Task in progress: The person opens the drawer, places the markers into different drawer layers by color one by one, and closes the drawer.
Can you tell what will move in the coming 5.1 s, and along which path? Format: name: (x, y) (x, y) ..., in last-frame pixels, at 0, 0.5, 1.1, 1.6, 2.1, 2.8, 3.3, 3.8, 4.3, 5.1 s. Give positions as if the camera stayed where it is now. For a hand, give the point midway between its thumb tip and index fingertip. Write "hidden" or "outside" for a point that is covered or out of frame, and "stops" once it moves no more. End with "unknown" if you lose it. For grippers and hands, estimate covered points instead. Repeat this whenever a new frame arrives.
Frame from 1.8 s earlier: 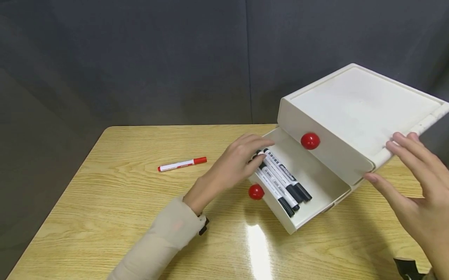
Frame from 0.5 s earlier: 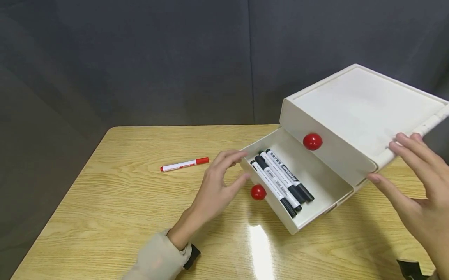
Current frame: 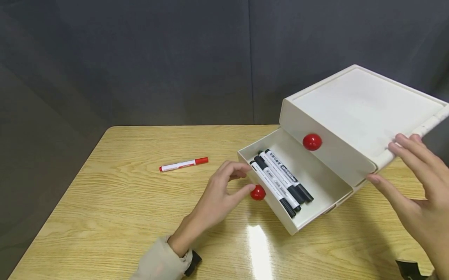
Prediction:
white middle drawer with red knob: (294, 181) (294, 181) (297, 179) (301, 174) (306, 172) (313, 169) stops
white bottom drawer with red knob: hidden hidden hidden hidden (308, 190) (308, 190) (308, 190) (308, 190) (305, 184) (301, 184)
left hand: (253, 177) (260, 191) (266, 186) (281, 176) (292, 169) (301, 164) (299, 164) (294, 173) (294, 178) (284, 185)

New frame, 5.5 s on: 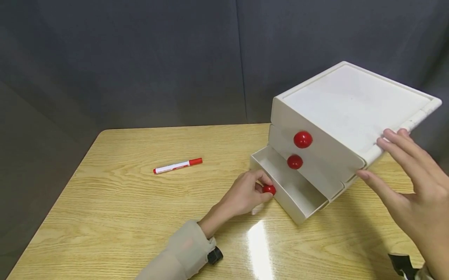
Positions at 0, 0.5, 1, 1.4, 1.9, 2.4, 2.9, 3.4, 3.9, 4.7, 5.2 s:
white bottom drawer with red knob: (290, 184) (287, 187) (284, 188) (280, 191) stops
left hand: (270, 188) (264, 194) (258, 198) (251, 202) (246, 195) (238, 185) (222, 178) (203, 170) (188, 164) (171, 165) (171, 170)

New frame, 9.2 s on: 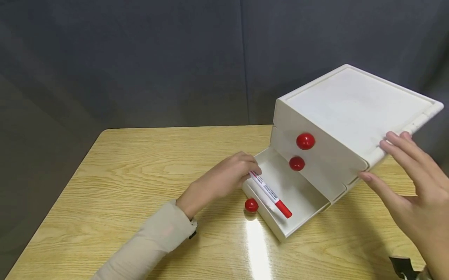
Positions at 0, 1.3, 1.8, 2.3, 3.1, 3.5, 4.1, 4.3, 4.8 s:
left hand: (254, 175) (258, 173) (252, 172) (249, 180) (251, 197) (253, 204) (257, 202) (260, 200) (268, 194)

